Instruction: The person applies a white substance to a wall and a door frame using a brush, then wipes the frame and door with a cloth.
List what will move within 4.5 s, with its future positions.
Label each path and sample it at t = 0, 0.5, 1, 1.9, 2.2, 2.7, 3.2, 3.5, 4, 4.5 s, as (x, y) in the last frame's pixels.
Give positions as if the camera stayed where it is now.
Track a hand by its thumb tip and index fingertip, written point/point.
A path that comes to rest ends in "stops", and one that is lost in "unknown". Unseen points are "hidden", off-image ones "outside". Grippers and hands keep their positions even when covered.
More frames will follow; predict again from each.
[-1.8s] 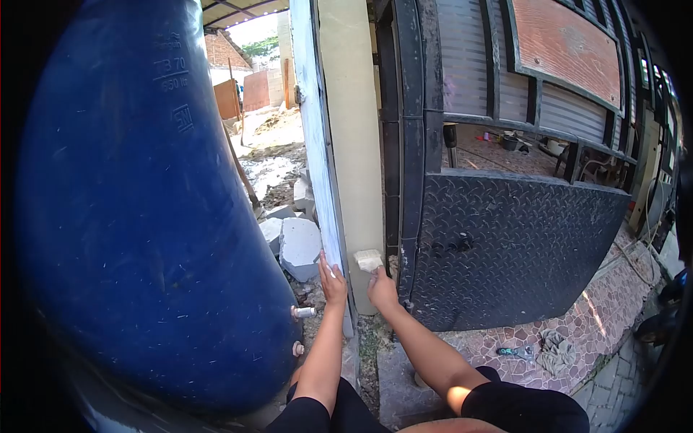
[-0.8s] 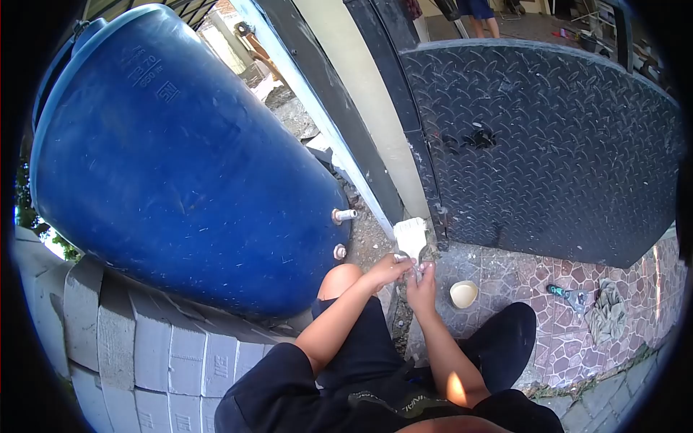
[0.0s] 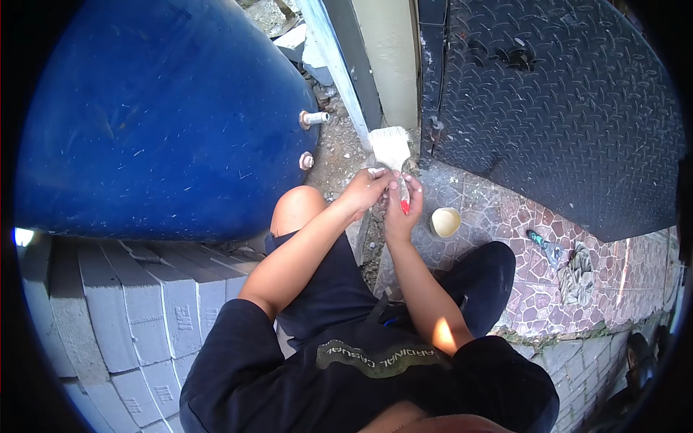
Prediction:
paintbrush with red-tipped handle: (394, 159) (396, 127) (391, 101) (392, 129) (391, 122) (387, 95) (387, 121) (387, 77) (399, 126) (406, 122)
left hand: (397, 175)/(398, 183) (334, 56)/(327, 53) (346, 24)/(316, 14) (335, 24)/(305, 16) (334, 28)/(305, 18) (341, 27)/(318, 19) (342, 26)/(303, 17) stops
right hand: (392, 183)/(403, 175) (396, 144)/(403, 136) (383, 117)/(390, 113) (387, 134)/(393, 133) (386, 128)/(392, 127) (384, 104)/(390, 104) (381, 127)/(387, 126) (382, 85)/(389, 84) (395, 135)/(400, 133) (406, 128)/(410, 127)

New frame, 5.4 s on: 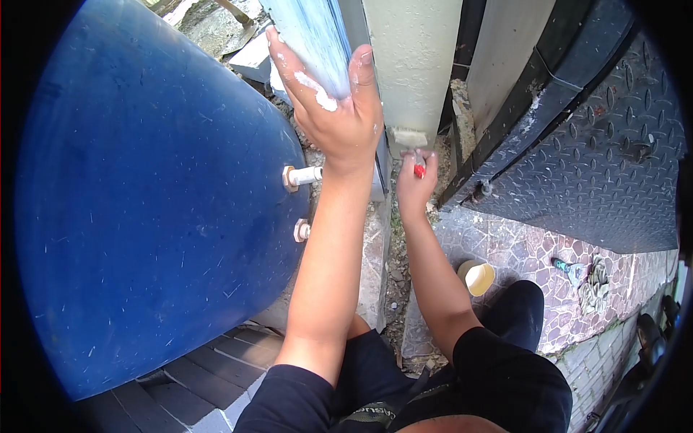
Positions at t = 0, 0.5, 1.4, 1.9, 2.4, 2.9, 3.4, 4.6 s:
paintbrush with red-tipped handle: (414, 146) (404, 141) (406, 159) (418, 118) (409, 153) outside (428, 125) hidden
left hand: (377, 55)/(273, 36) (374, 52)/(274, 35) (384, 59)/(283, 29) (372, 55)/(274, 36) (366, 55)/(273, 37) (331, 59)/(277, 35) (331, 58)/(267, 32) (337, 56)/(270, 33)
right hand: (410, 153)/(416, 153) (396, 165)/(403, 160) (401, 165)/(408, 164) (416, 130)/(423, 128) (399, 165)/(407, 161) unknown

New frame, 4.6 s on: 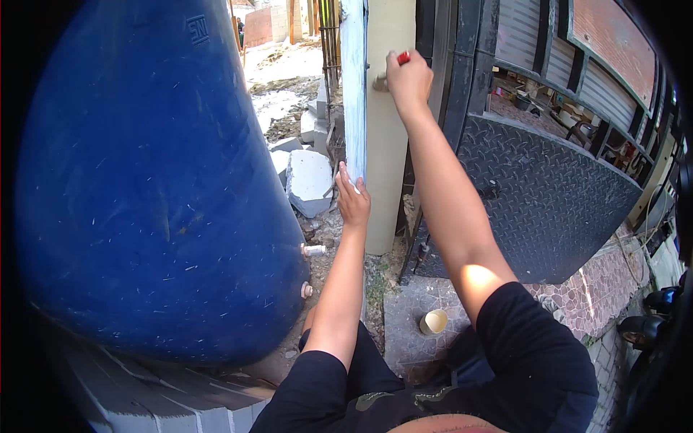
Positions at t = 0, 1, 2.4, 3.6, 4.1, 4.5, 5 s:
paintbrush with red-tipped handle: (388, 75) (399, 138) (429, 315) (428, 323) (462, 31) outside (433, 243)
left hand: (360, 177)/(341, 164) (358, 179)/(340, 163) (356, 180)/(335, 170) (375, 265)/(366, 258) (358, 274)/(351, 266) (359, 272)/(351, 265) (362, 279)/(355, 271)
right hand: (393, 55)/(399, 61) (395, 142)/(401, 144) (433, 326)/(435, 320) (431, 326)/(434, 325) (466, 44)/(474, 47) outside (439, 249)/(443, 249)

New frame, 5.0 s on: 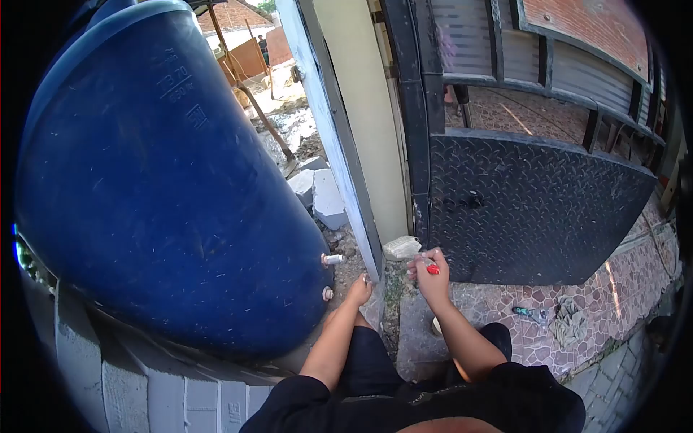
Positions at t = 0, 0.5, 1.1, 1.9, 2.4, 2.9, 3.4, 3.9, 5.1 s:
paintbrush with red-tipped handle: (412, 253) (479, 324) (492, 328) (491, 348) (514, 349) (517, 340) (482, 323) (479, 310) (478, 305)
small cream paint cup: (437, 326) (437, 326) (444, 322) (445, 319) (459, 309) (465, 308) stops
left hand: (371, 283)/(367, 276) (428, 300)/(424, 298) (439, 322)/(431, 327) (436, 324)/(437, 327) (451, 313)/(452, 319) (456, 311)/(456, 318) (438, 299)/(434, 303) (413, 298)/(411, 302) (429, 310)/(425, 309)
right hand: (417, 258)/(421, 259) (486, 325)/(486, 329) (502, 330)/(499, 334) (502, 352)/(500, 354) (518, 356)/(514, 358) (520, 348)/(516, 350) (492, 325)/(492, 324) (494, 307)/(489, 307) (495, 302)/(489, 302)

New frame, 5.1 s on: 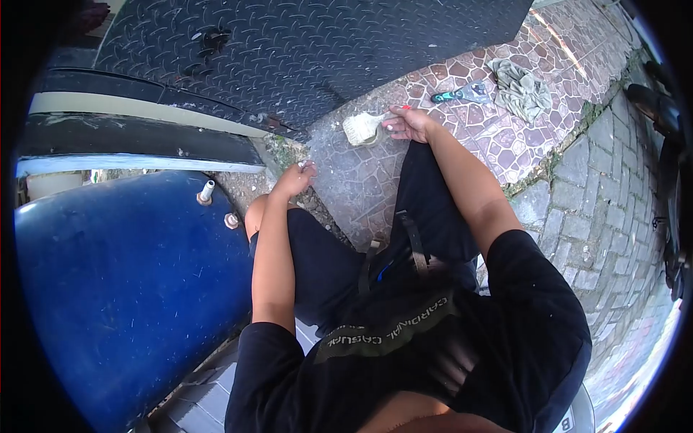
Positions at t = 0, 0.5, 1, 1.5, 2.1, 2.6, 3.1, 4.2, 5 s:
paintbrush with red-tipped handle: (371, 123) (371, 128) (365, 134) (361, 129) (360, 133) stops
gray cloth rag: (520, 90) (520, 90) (520, 90) (520, 90) (520, 90) (520, 90) (519, 91) (549, 72) (220, 168)
left hand: (313, 169)/(313, 168) (312, 170)/(313, 167) (312, 174)/(312, 171) (316, 173)/(314, 171) (315, 171)/(313, 168) (313, 171)/(311, 168) (308, 172)/(307, 174) (382, 163)/(362, 97) (168, 182)/(156, 179)
right hand: (390, 108)/(386, 112) (392, 111)/(391, 111) (384, 118)/(384, 119) (383, 115)/(382, 117) (381, 115)/(382, 116) (395, 104)/(402, 105) (513, 118)/(522, 109) unknown

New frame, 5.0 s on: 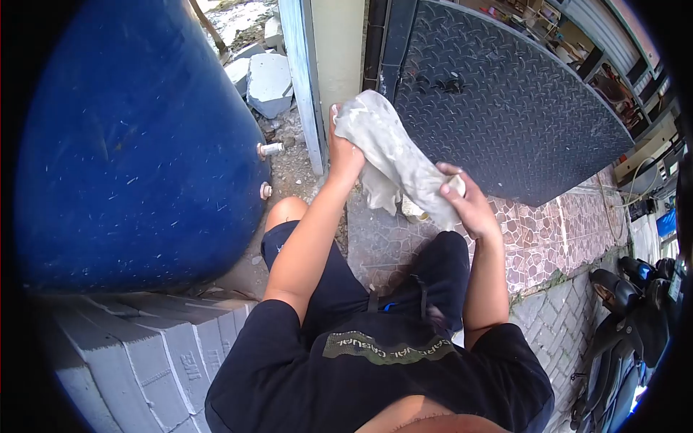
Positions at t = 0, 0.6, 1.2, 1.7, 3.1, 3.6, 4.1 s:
gray cloth rag: (395, 155) (409, 114) hidden hidden hidden hidden hidden
left hand: (367, 121)/(355, 107) (409, 108)/(392, 82) unknown
right hand: (439, 184)/(440, 170) (405, 137)/(411, 124) outside unknown

